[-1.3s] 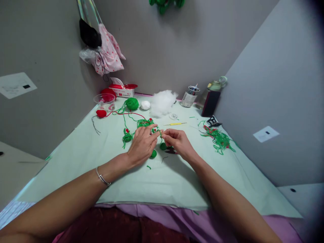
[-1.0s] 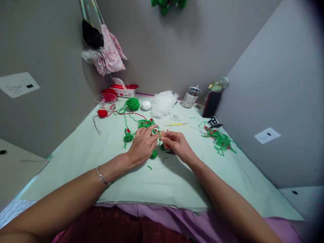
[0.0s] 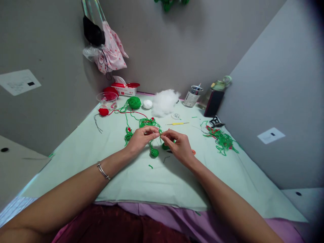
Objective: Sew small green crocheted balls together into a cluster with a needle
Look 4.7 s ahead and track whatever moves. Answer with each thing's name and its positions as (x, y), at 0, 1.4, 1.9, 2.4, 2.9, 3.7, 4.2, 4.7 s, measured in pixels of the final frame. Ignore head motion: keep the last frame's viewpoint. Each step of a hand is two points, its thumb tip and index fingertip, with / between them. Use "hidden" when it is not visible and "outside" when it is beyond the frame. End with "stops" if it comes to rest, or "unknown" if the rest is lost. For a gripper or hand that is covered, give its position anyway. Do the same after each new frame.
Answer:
left hand: (161, 134)/(158, 134) (159, 134)/(156, 137) (158, 135)/(155, 136) (158, 127)/(158, 131) (159, 130)/(158, 132) (163, 132)/(161, 134) (156, 124)/(153, 126) (164, 133)/(163, 136)
right hand: (161, 137)/(161, 140) (163, 136)/(161, 139) (166, 134)/(165, 135) (166, 132)/(166, 135) (165, 134)/(165, 137) (163, 137)/(163, 141) (161, 147)/(159, 150) (161, 140)/(162, 144)

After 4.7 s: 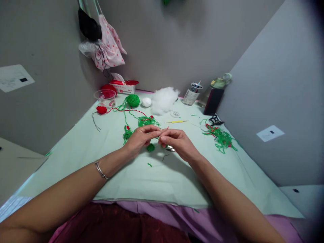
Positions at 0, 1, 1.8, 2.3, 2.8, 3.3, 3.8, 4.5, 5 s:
thin metal sewing needle: hidden (163, 132) (165, 131) (182, 121) (191, 116) (171, 130) (158, 136) (165, 130) (163, 130)
left hand: (163, 131)/(161, 134) (163, 132)/(163, 137) (164, 135)/(165, 141) (163, 132)/(165, 138) (162, 130)/(161, 138) (169, 133)/(169, 147) (159, 125)/(164, 127) (160, 134)/(168, 126) (160, 135)/(168, 126)
right hand: (160, 138)/(161, 142) (166, 130)/(166, 132) (166, 130)/(167, 133) (183, 122)/(182, 125) (193, 116)/(192, 119) (174, 127)/(174, 132) (161, 142)/(156, 145) (167, 131)/(165, 133) (165, 134)/(162, 136)

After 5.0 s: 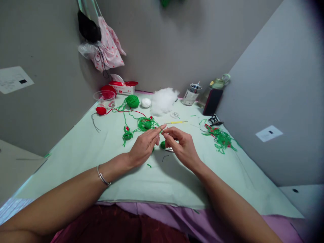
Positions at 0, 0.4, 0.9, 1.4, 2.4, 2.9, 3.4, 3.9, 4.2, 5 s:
green crocheted ball with yarn tail: (153, 150) (153, 150) (153, 150) (153, 150) (153, 150) (150, 149) (149, 149) (151, 150) (154, 151) (150, 123)
thin metal sewing needle: (163, 131) (162, 131) (162, 132) (162, 131) (162, 131) (159, 132) (155, 129) (156, 130) (152, 126) (146, 119)
left hand: (159, 136)/(167, 127) (159, 137)/(168, 126) (159, 137)/(166, 126) (158, 136)/(164, 127) (157, 134)/(162, 132) (158, 131)/(157, 133) (154, 130)/(150, 131) (158, 130)/(152, 132) (151, 127)/(147, 127) (142, 120)/(138, 119)
right hand: (164, 135)/(162, 137) (164, 135)/(163, 139) (163, 135)/(163, 140) (163, 134)/(162, 138) (164, 133)/(163, 136) (163, 135)/(160, 139) (167, 132)/(165, 135) (168, 129)/(163, 124) (162, 146)/(155, 135) (183, 126)/(182, 126)

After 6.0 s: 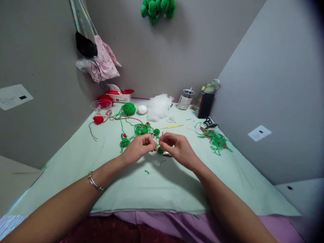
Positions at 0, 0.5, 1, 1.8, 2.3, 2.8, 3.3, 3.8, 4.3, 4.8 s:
green crocheted ball with yarn tail: (157, 132) (164, 147) (157, 156) (158, 159) (156, 165) (192, 137) (183, 137) (174, 136) (167, 136) hidden
green crocheted ball cluster with loop: (160, 151) (160, 151) (160, 151) (160, 151) (160, 151) (163, 151) (157, 143) (158, 140) (149, 130) (157, 143)
thin metal sewing needle: (149, 133) (154, 136) (163, 135) (188, 119) (202, 111) hidden hidden hidden hidden hidden
left hand: (158, 147)/(153, 147) (149, 139)/(146, 139) (162, 142)/(164, 143) (163, 155)/(166, 161) (164, 164)/(165, 170) (161, 157)/(165, 150) (158, 139)/(156, 142) (155, 135)/(157, 139) (146, 126)/(143, 134) (161, 142)/(158, 142)
right hand: (161, 143)/(160, 146) (174, 126)/(176, 129) (163, 136)/(165, 138) (187, 119)/(188, 121) (196, 117)/(198, 117) (194, 116)/(195, 112) (167, 139)/(164, 137) (162, 142)/(161, 141) (165, 135)/(169, 140) (161, 141)/(165, 147)

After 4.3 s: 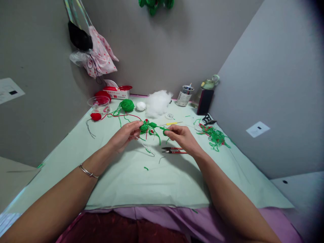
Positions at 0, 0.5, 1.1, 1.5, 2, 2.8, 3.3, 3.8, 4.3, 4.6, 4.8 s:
green crocheted ball cluster with loop: (148, 127) (156, 139) (155, 145) (152, 142) (153, 142) (156, 142) (156, 143) (155, 143) stops
thin metal sewing needle: hidden hidden hidden hidden hidden (163, 132) (159, 137) (158, 138) stops
left hand: (145, 122)/(142, 131) (160, 139)/(157, 139) (158, 137)/(155, 137) (154, 130)/(155, 132) (152, 130)/(154, 132) (155, 134)/(156, 139) stops
right hand: (164, 132)/(168, 137) (160, 138)/(165, 144) (159, 139)/(162, 145) (158, 140)/(160, 146) (157, 142)/(159, 146) (162, 133)/(164, 134) (159, 137)/(161, 139) (160, 138)/(161, 141) (162, 143)/(154, 145) stops

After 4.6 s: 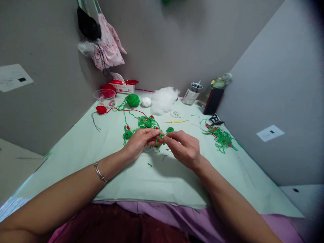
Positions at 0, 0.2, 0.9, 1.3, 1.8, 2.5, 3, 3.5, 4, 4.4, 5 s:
green crocheted ball with yarn tail: (170, 130) (170, 130) (170, 130) (170, 130) (170, 130) hidden hidden (169, 158) (163, 158) (163, 139) (161, 130)
green crocheted ball cluster with loop: (159, 140) (160, 140) (161, 139) (162, 142) (158, 141) (155, 141) (157, 149) (152, 156) (154, 158) (161, 153) (160, 144)
thin metal sewing needle: (163, 136) (163, 136) (164, 134) (164, 133) (162, 131) (161, 129) (164, 133) (192, 121) (200, 119) (198, 121) (172, 128)
left hand: (162, 130)/(164, 135) (162, 131)/(164, 136) (161, 129)/(165, 134) (165, 134)/(165, 134) (162, 132)/(161, 132) (161, 129)/(159, 129) (167, 139)/(166, 139) (168, 146)/(164, 148) (167, 150)/(164, 151) (167, 138)/(169, 137) (162, 127)/(164, 128)
right hand: (169, 140)/(160, 141) (168, 140)/(160, 141) (169, 136)/(164, 139) (167, 134)/(166, 136) (168, 132)/(168, 136) (164, 132)/(166, 137) (168, 131)/(164, 133) (192, 116)/(192, 121) (200, 112)/(197, 119) (201, 112)/(199, 117) (177, 125)/(177, 127)

